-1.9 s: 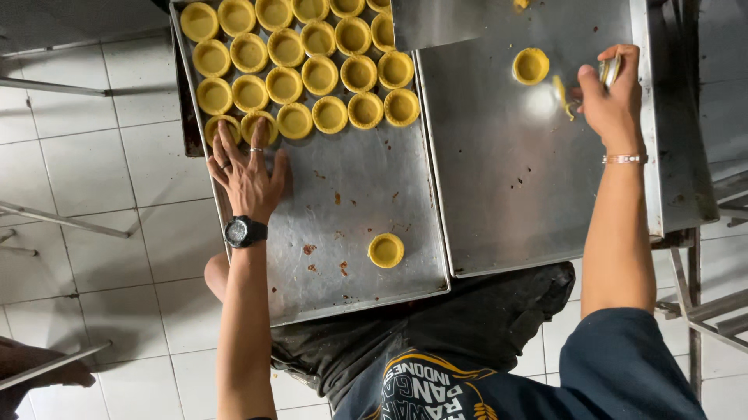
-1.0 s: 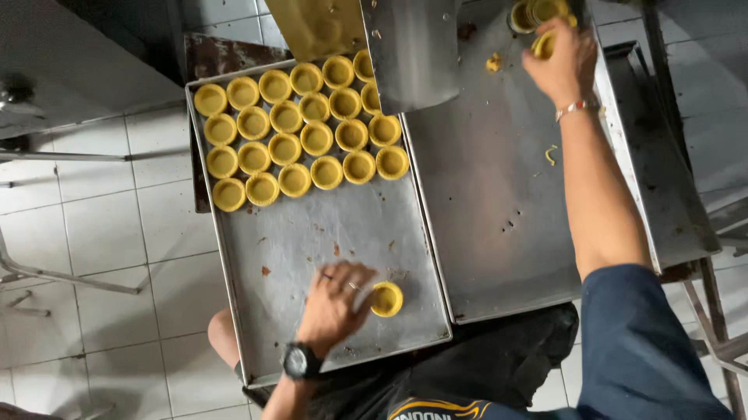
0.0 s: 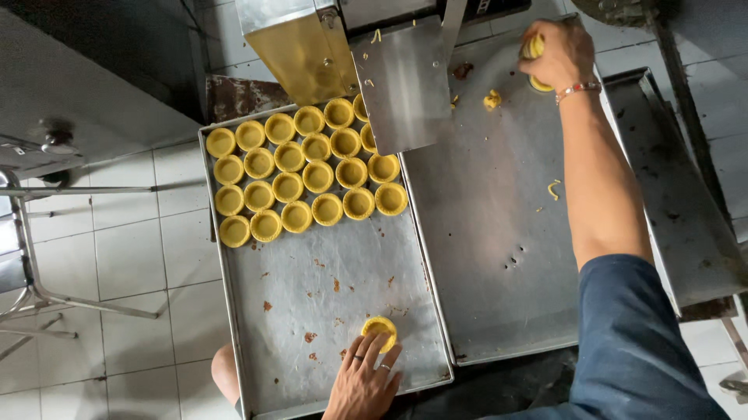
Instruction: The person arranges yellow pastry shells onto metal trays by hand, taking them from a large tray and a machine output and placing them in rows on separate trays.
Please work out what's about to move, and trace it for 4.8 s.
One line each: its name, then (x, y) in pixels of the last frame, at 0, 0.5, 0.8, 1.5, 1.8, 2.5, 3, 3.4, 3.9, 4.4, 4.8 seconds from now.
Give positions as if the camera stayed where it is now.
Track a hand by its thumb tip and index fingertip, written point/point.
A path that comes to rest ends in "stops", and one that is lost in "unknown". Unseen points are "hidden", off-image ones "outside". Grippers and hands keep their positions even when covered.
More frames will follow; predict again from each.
yellow pastry shell: (379, 334) (370, 324) (364, 319) (377, 254) (394, 233) stops
yellow pastry shell: (535, 48) (554, 32) (569, 33) stops
left hand: (401, 372)/(401, 347) (398, 363)/(392, 336) (391, 355)/(384, 326) (397, 294)/(379, 257) (417, 288)/(402, 251) (387, 405)/(400, 396) (386, 403)/(399, 394) (390, 401)/(401, 395) (381, 389)/(396, 384) (385, 393)/(393, 387) (378, 395)/(391, 386)
right hand: (512, 73)/(518, 53) (535, 67)/(563, 18) (545, 56)/(556, 62) (441, 295)/(451, 273) (420, 337)/(434, 304) (434, 330)/(439, 308) (543, 200)/(549, 189) (514, 148)/(510, 148) (466, 76)/(463, 71) (343, 112)/(347, 98) (355, 90)/(355, 82)

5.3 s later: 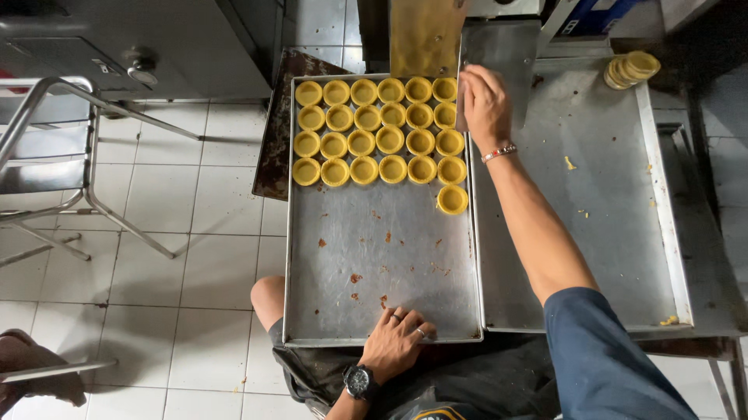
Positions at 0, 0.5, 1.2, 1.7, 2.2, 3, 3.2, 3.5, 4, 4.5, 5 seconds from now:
left hand: (417, 336)/(432, 329) (424, 335)/(432, 328) (430, 341)/(435, 331) (455, 341)/(450, 334) (457, 340)/(449, 333) (457, 343)/(449, 328) (460, 344)/(455, 316) (461, 349)/(457, 317) (450, 343)/(457, 319) (463, 347)/(456, 317) (468, 342)/(457, 311)
right hand: (468, 79)/(467, 67) (591, 173)/(594, 151) (492, 223)/(503, 207) (476, 265)/(485, 240) (474, 264)/(484, 238) (472, 264)/(483, 237) (471, 263)/(483, 237) (476, 264)/(489, 238) stops

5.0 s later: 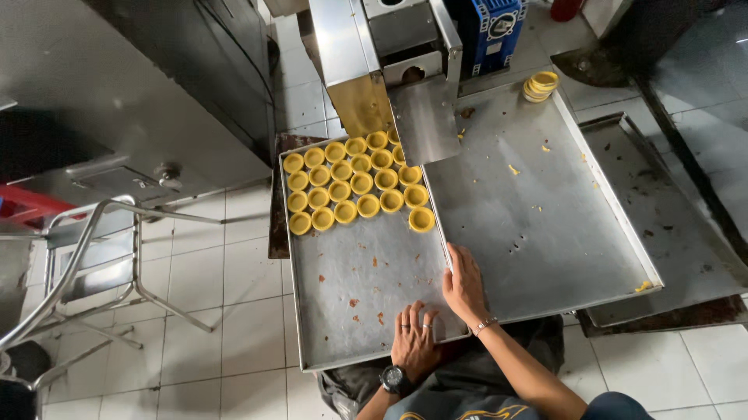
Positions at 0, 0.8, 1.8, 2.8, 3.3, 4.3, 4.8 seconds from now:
yellow pastry shell: hidden hidden hidden (441, 191) (409, 324) (345, 311) (369, 319)
yellow pastry shell: hidden hidden hidden hidden hidden (414, 280) (396, 323)
left hand: (451, 336)/(435, 311) (436, 337)/(435, 312) (441, 340)/(432, 312) (435, 349)/(436, 316) (409, 350)/(397, 321) (368, 321)/(346, 297) (396, 342)/(390, 322)
right hand: (450, 269)/(448, 245) (448, 266)/(446, 244) (446, 266)/(446, 245) (439, 187)/(452, 189) (457, 244)/(457, 237) (448, 250)/(454, 243) (457, 254)/(456, 254)

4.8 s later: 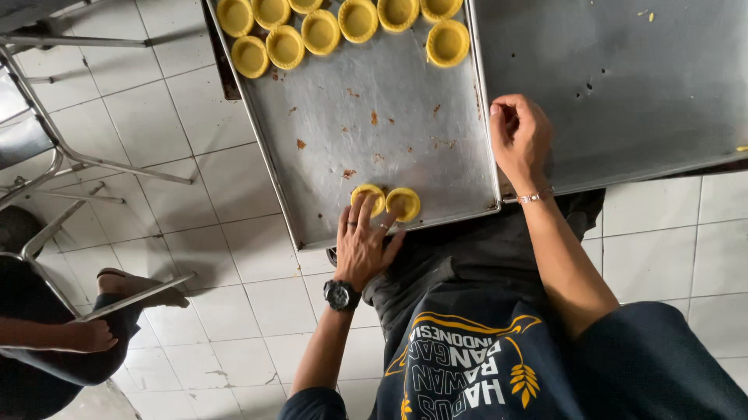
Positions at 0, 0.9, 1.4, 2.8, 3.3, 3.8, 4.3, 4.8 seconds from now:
yellow pastry shell: (367, 201) (370, 62) stops
yellow pastry shell: (402, 205) (408, 52) stops
yellow pastry shell: hidden (512, 23) (406, 214) (327, 74) stops
yellow pastry shell: hidden hidden hidden (384, 219) (292, 89) stops
yellow pastry shell: hidden hidden hidden (514, 57) (408, 202) (359, 206) (261, 97) (257, 99)
yellow pastry shell: hidden hidden hidden hidden hidden (525, 50) (506, 126) (404, 211)
left hand: (403, 228)/(395, 205) (422, 109)/(398, 71) (412, 224)/(404, 199) (404, 235)/(400, 217) (335, 124)/(301, 92) (376, 236)/(363, 210) (302, 118)/(263, 97) (417, 240)/(415, 223)
right hand: (496, 106)/(495, 106) (513, 25)/(542, 8) (530, 66)/(531, 62) (510, 58)/(534, 30) (504, 113)/(510, 111) (551, 57)/(562, 48) (520, 111)/(532, 96) (511, 102)/(516, 101)

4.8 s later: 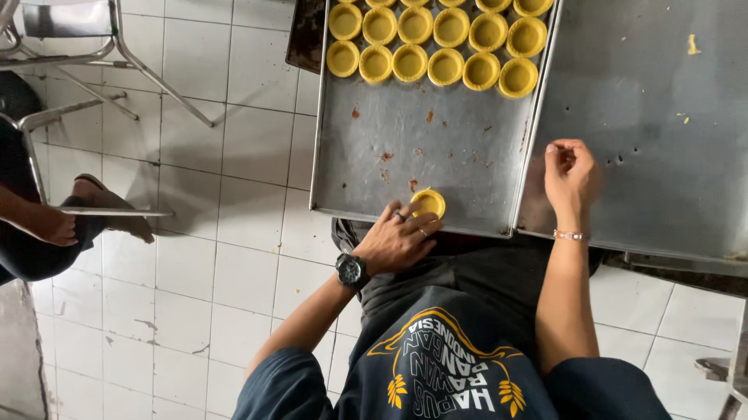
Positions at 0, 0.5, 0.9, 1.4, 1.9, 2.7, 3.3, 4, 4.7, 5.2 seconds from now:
yellow pastry shell: (427, 205) (484, 128) (510, 112) stops
yellow pastry shell: hidden (607, 28) (607, 28) (578, 105) (433, 211) (481, 109) (475, 105) stops
yellow pastry shell: hidden hidden hidden (643, 111) (643, 111) (643, 111) (416, 151) (440, 103) stops
yellow pastry shell: hidden hidden hidden hidden hidden outside (582, 111) (445, 210) (377, 176) (403, 195)
yellow pastry shell: hidden hidden hidden hidden hidden hidden hidden (597, 78) (456, 204) (436, 211)
left hand: (430, 234)/(435, 218) (490, 174)/(501, 133) (522, 156)/(532, 116) (420, 205)/(415, 168) (434, 242)/(437, 210) (499, 152)/(503, 107) (421, 188)/(418, 150) (464, 161)/(462, 123) (402, 212)/(385, 181) (435, 230)/(434, 210)
right hand: (550, 148)/(554, 149) (561, 142)/(560, 143) (578, 110)/(580, 112) (574, 108)/(589, 104) (603, 107)/(619, 98) (563, 133)/(566, 131) (567, 107)/(588, 104) (578, 87)/(585, 78) (526, 153)/(531, 147) (558, 122)/(587, 109)

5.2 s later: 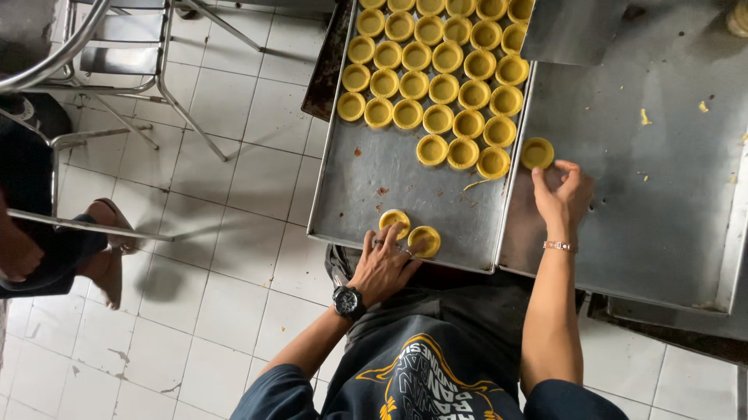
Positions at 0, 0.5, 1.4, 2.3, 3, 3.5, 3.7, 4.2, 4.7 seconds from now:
yellow pastry shell: (394, 224) (371, 147) (372, 139) (353, 188) (370, 138) stops
yellow pastry shell: (423, 241) (400, 146) (401, 140) stops
yellow pastry shell: (536, 154) (536, 154) (357, 191) (392, 207) (392, 207) (392, 207) (393, 212) (427, 229) hidden
yellow pastry shell: hidden hidden hidden (555, 50) (530, 139) (518, 196) (489, 212) (429, 242) (341, 175)
yellow pastry shell: hidden hidden hidden hidden hidden hidden hidden (530, 177) (741, 113)
left hand: (421, 258)/(421, 240) (406, 168)/(393, 155) (372, 224)/(365, 199) (373, 213)/(368, 191) (393, 175)/(384, 148) (369, 201)/(373, 177) (387, 216)/(379, 200) (435, 231)/(431, 219) (371, 207)/(353, 178)
right hand: (533, 174)/(558, 165) (511, 191)/(518, 187) (519, 201)/(521, 201) (524, 201)/(525, 201) (538, 141)/(559, 130) (519, 194)/(534, 187) (505, 202)/(513, 196) (520, 181)/(521, 175) (535, 125)/(547, 102)

